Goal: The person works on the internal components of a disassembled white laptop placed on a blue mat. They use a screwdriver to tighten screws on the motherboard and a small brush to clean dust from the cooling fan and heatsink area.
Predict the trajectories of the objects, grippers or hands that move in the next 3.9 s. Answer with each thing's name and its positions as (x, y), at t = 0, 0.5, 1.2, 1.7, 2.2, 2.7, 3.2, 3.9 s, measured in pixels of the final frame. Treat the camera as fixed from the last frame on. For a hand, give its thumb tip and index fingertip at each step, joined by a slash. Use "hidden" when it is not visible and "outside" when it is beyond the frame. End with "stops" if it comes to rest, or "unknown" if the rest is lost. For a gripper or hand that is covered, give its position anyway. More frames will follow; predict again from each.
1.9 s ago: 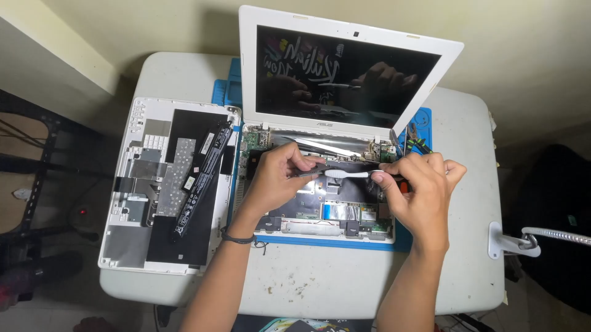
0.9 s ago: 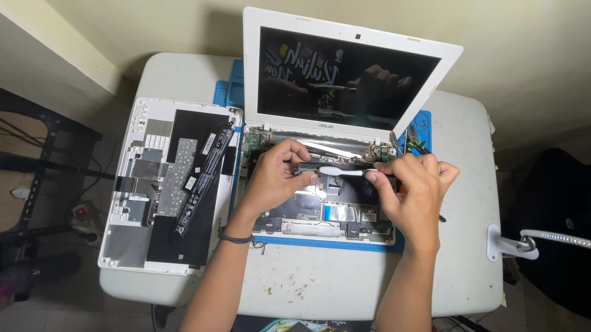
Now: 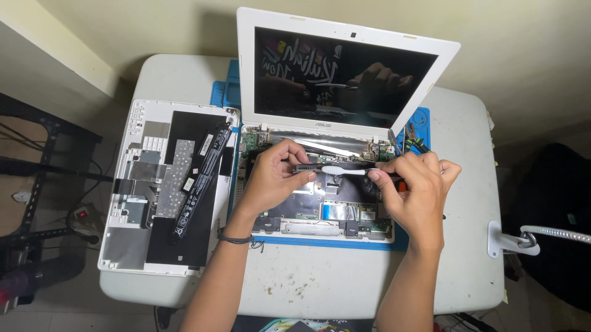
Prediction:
black and white toothbrush: (377, 172) (380, 164) (361, 165) (374, 161) (361, 169) (367, 177) (358, 173) (358, 173)
laptop cooling fan: (309, 168) (307, 166) (307, 164) (304, 161) (291, 156) (308, 163) (310, 160) (283, 180)
left hand: (310, 176)/(305, 161) (317, 171)/(311, 148) (297, 177)/(313, 140) (293, 180)/(308, 139) (285, 166)/(296, 131) (302, 170)/(298, 154) (306, 169)/(296, 161) (263, 150)/(270, 149)
right hand: (369, 171)/(381, 173) (377, 160)/(384, 170) (351, 166)/(363, 168) (365, 159)/(378, 166) (347, 171)/(357, 171) (305, 183)/(330, 150) (292, 183)/(323, 143) (286, 195)/(291, 159)

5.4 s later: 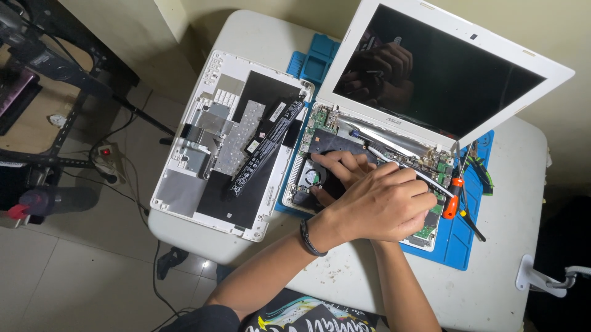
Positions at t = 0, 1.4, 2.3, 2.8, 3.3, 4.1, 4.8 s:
laptop cooling fan: (312, 176) hidden (324, 173) (325, 173) (325, 175) (321, 179) hidden
left hand: (425, 207)/(413, 211) (367, 152)/(376, 153) (318, 156)/(325, 160) (318, 156)/(326, 159) (318, 157)/(326, 161) (320, 158)/(327, 160) (373, 153)/(382, 145)
right hand: (315, 189)/(310, 154) (322, 199)/(331, 176) (331, 177)/(334, 166) (330, 179)/(334, 167) (327, 183)/(332, 166) (340, 188)/(346, 184) (404, 161)/(409, 155)

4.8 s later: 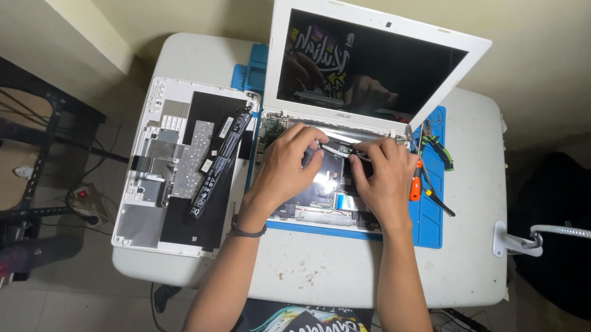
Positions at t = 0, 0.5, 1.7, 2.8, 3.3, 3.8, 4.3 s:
black and white toothbrush: (364, 159) (364, 159) (364, 159) (364, 159) (364, 159) (364, 159) (355, 170)
black screwdriver with blue cap: (349, 145) (345, 143) (347, 145) (351, 145) (344, 145) (345, 146) (362, 146)
left hand: (319, 154)/(326, 144) (316, 145)/(321, 138) (310, 136)/(316, 131) (318, 152)/(322, 146) (320, 155)/(323, 148) (317, 156)/(320, 150) (327, 152)/(319, 140)
right hand: (354, 156)/(357, 149) (357, 154)/(357, 152) (384, 149)/(381, 147) (388, 153)/(386, 148) (362, 155)/(361, 146) (363, 152)/(366, 151) (372, 153)/(377, 156)

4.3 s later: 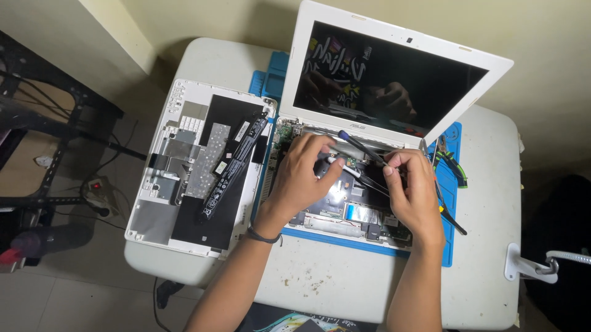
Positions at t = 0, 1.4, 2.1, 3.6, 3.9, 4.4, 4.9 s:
black and white toothbrush: (369, 182) (342, 194) (377, 188) (393, 170) (407, 169) (398, 179) (398, 179)
black screwdriver with blue cap: (377, 158) (386, 140) (420, 154) (424, 186) (434, 188) (412, 166) (436, 175)
left hand: (342, 162)/(335, 149) (338, 160)/(344, 167) (336, 158)/(345, 156) (321, 165)/(330, 158) (335, 178)/(339, 173) (331, 170)/(341, 162) (318, 158)/(332, 144)
right hand: (387, 166)/(391, 169) (360, 150)/(358, 136) (443, 151)/(464, 139) (392, 174)/(397, 168) (401, 173)/(407, 164) (398, 158)/(406, 155) (475, 177)/(446, 157)

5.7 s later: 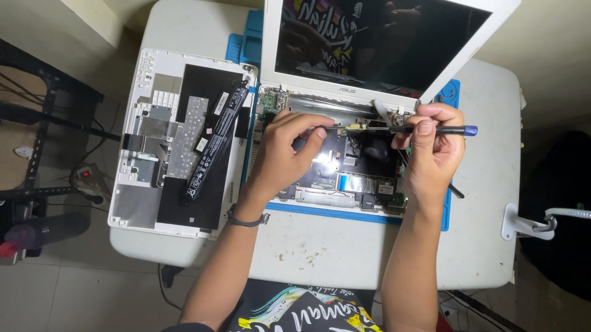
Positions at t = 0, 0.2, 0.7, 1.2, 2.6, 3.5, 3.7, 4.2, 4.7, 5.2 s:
black screwdriver with blue cap: (403, 129) (393, 128) (375, 125) (394, 131) (368, 103) (408, 132) (405, 131) (390, 121) (388, 103) (393, 99)
left hand: (324, 131)/(335, 124) (315, 119)/(325, 113) (286, 107)/(296, 98) (341, 144)/(345, 136) (327, 131)/(324, 136) (327, 150)/(330, 143) (327, 148)/(330, 142) (360, 130)/(373, 123) (378, 118)/(377, 115) (387, 118)/(377, 114)
right hand: (428, 120)/(424, 111) (421, 122)/(409, 117) (397, 127)/(386, 121) (399, 125)/(385, 125) (375, 126)/(381, 118) (428, 125)/(413, 130) (421, 127)/(410, 130) (390, 119)/(379, 120) (381, 105)/(380, 86) (392, 94)/(401, 76)

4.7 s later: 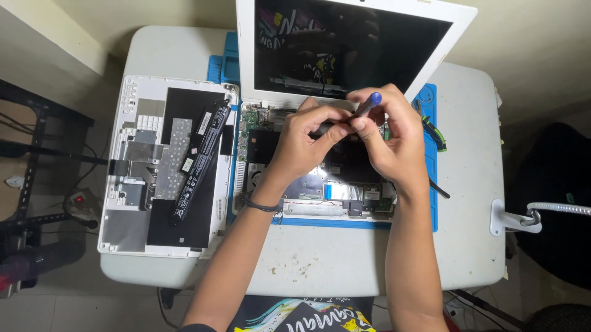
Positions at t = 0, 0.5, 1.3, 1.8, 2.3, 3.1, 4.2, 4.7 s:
black screwdriver with blue cap: (358, 113) (363, 109) (371, 115) (367, 116) (371, 119) (393, 120) (373, 127) (351, 124)
left hand: (351, 128)/(351, 125) (360, 128)/(351, 124) (362, 125)/(362, 118) (358, 123)/(358, 106) (306, 122)/(317, 117) (323, 129)/(325, 120) (281, 126)/(294, 125) (262, 115)/(272, 112)
right hand: (350, 117)/(349, 98) (359, 105)/(367, 87) (390, 103)/(384, 68) (382, 106)/(396, 61) (377, 109)/(406, 68) (411, 111)/(447, 81) (382, 119)/(409, 95) (362, 119)/(383, 98)

